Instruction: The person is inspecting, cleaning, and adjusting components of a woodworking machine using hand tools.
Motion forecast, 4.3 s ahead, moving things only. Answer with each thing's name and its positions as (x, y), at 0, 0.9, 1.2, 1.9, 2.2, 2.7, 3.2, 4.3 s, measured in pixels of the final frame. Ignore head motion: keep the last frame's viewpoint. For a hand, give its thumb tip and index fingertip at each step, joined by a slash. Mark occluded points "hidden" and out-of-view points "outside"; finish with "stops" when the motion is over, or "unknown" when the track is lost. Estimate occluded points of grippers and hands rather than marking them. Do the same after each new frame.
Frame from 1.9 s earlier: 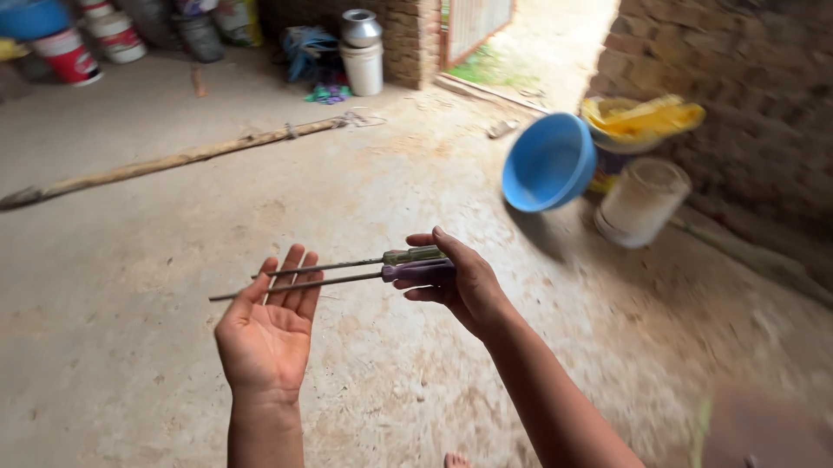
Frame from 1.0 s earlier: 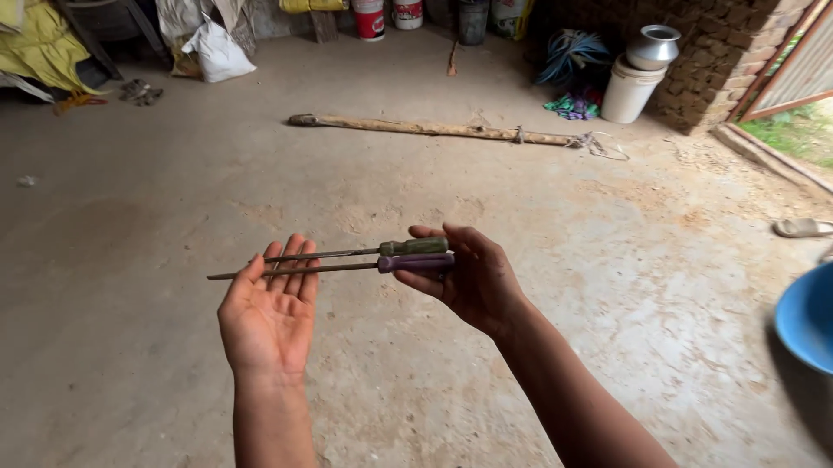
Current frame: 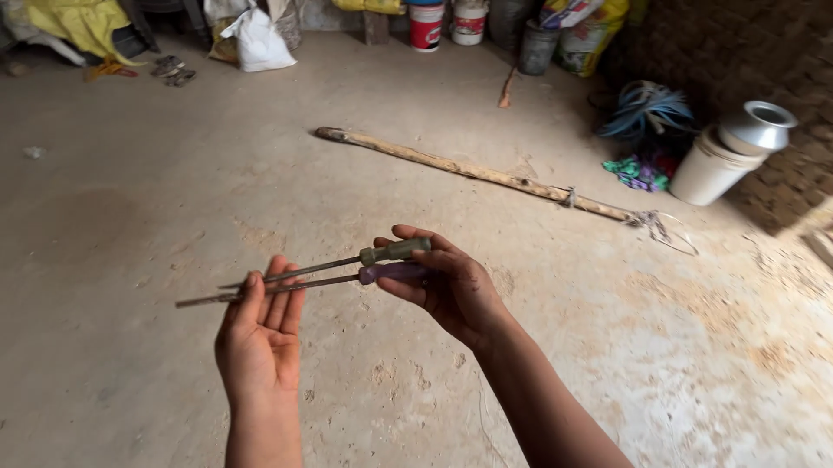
pair of screwdrivers with green and purple handles: (342, 270) (241, 162) (228, 127) (256, 63) (282, 32) outside outside outside
left hand: (250, 280)/(262, 276) (168, 164)/(184, 161) (162, 134)/(180, 135) (198, 69)/(213, 71) (231, 39)/(245, 40) outside outside outside
right hand: (422, 244)/(395, 230) (299, 148)/(286, 139) (282, 107)/(274, 115) (303, 45)/(293, 50) (320, 4)/(316, 26) outside outside outside

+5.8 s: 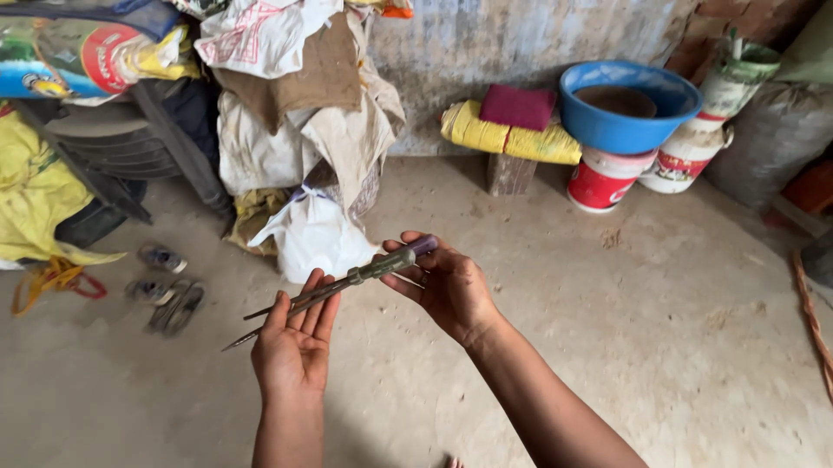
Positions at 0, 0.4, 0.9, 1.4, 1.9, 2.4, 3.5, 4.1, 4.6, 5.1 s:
pair of screwdrivers with green and purple handles: (349, 278) (423, 214) (512, 182) (585, 95) (693, 67) (779, 28) outside outside outside outside
left hand: (275, 297)/(304, 286) (362, 223)/(378, 220) (475, 186)/(476, 179) (549, 90)/(550, 91) (660, 59)/(659, 60) (741, 32)/(740, 31) outside outside outside outside
right hand: (425, 259)/(406, 236) (490, 198)/(477, 189) (580, 166)/(564, 158) (639, 92)/(630, 92) (751, 61)/(740, 64) outside outside outside outside outside

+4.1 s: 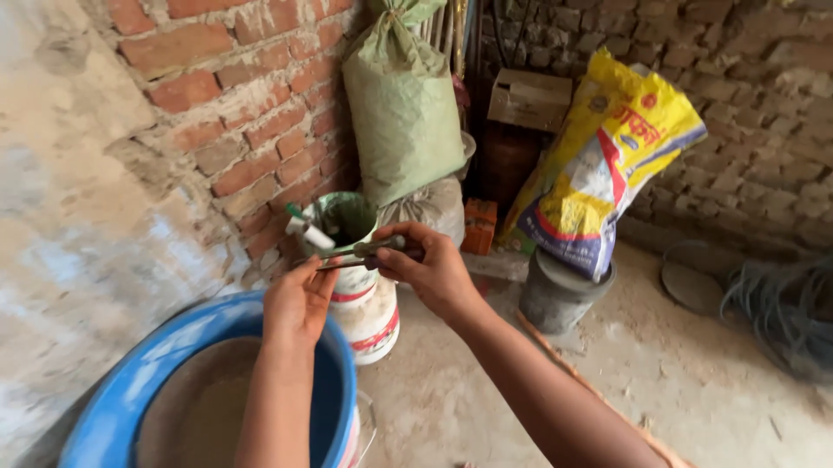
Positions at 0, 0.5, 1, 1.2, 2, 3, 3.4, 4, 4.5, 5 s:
pair of screwdrivers with green and purple handles: (359, 255) (353, 188) (337, 207) (332, 221) (323, 250) hidden hidden hidden hidden hidden
left hand: (313, 261)/(316, 257) (343, 190)/(346, 191) (339, 199)/(344, 209) (330, 214)/(337, 226) (318, 255)/(323, 261) (316, 217)/(322, 229) (311, 211)/(315, 215) (379, 171)/(393, 176) (466, 148)/(477, 152) (574, 162)/(584, 164)
right hand: (383, 253)/(378, 237) (366, 184)/(361, 170) (335, 190)/(336, 186) (328, 201)/(329, 199) (316, 246)/(318, 240) (322, 225)/(315, 239) (326, 204)/(316, 221) (398, 164)/(387, 177) (484, 147)/(472, 155) (583, 157)/(570, 155)

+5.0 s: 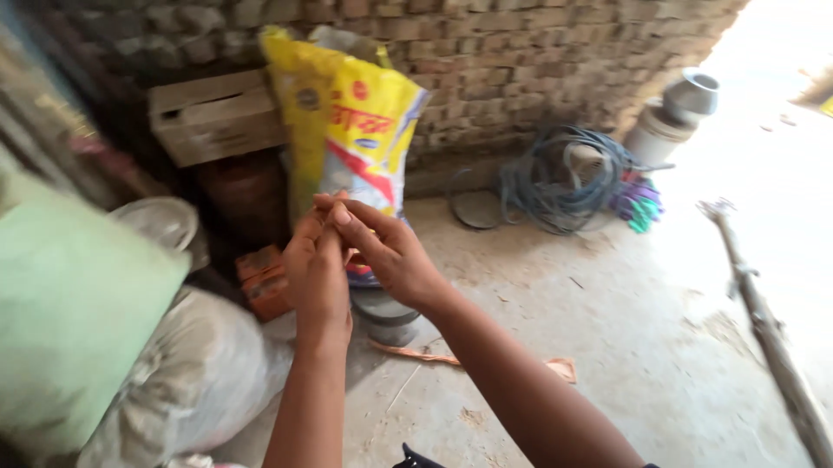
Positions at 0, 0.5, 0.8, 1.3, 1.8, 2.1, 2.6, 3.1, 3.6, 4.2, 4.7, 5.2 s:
left hand: (334, 210)/(345, 196) (455, 163)/(459, 160) (517, 137)/(515, 129) (655, 108)/(608, 103) (800, 192)/(788, 198) outside outside outside outside outside outside outside
right hand: (346, 213)/(320, 200) (465, 157)/(446, 150) (529, 134)/(515, 125) (726, 156)/(728, 181) outside outside outside outside outside outside outside outside

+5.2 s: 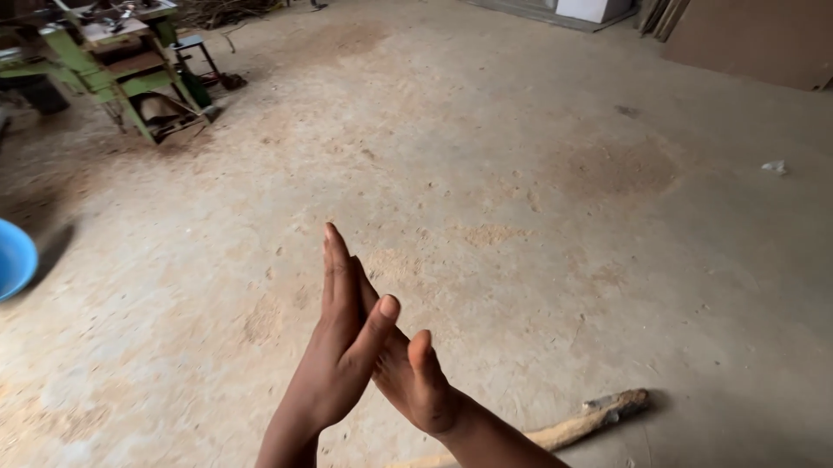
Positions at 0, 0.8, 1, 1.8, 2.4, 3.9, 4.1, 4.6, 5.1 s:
left hand: (393, 290)/(330, 228) (354, 141)/(358, 147) (346, 128)/(355, 132) (242, 87)/(241, 88) (274, 51)/(287, 59) (204, 24)/(215, 29) (205, 16)/(212, 20) (201, 10)/(198, 11) outside/(186, 4)
right hand: (431, 323)/(348, 269) (379, 121)/(383, 134) (371, 105)/(372, 126) (277, 76)/(281, 78) (334, 32)/(332, 50) (246, 9)/(249, 24) (238, 6)/(240, 16) (222, 10)/(222, 9) outside/(206, 7)

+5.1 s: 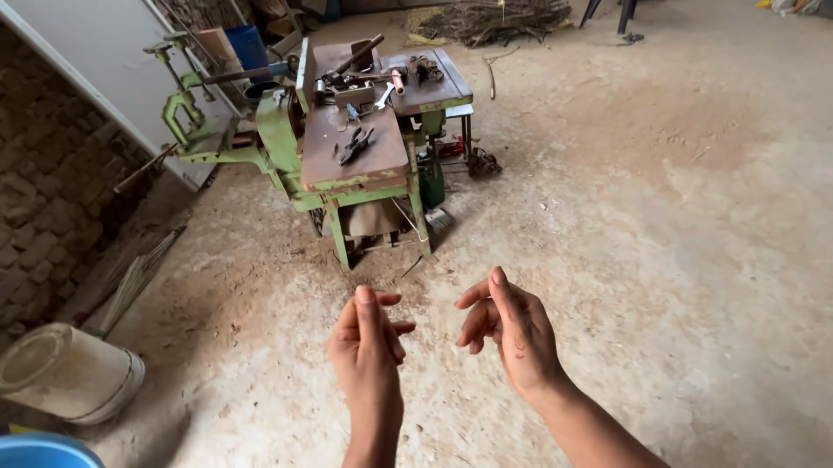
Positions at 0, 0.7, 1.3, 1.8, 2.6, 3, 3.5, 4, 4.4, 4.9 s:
left hand: (361, 291)/(398, 300) (528, 163)/(466, 142) (529, 115)/(540, 138) (496, 65)/(459, 63) (466, 33)/(453, 26) (427, 36)/(430, 39) (364, 86)/(363, 88) (333, 142)/(333, 142) (339, 159)/(332, 156) (339, 169)/(332, 165)
right hand: (503, 275)/(464, 308) (547, 165)/(505, 145) (554, 119)/(544, 141) (527, 67)/(524, 58) (473, 29)/(457, 29) (438, 21)/(434, 35) (371, 75)/(372, 84) (335, 134)/(337, 138) (341, 155)/(338, 152) (347, 162)/(344, 158)

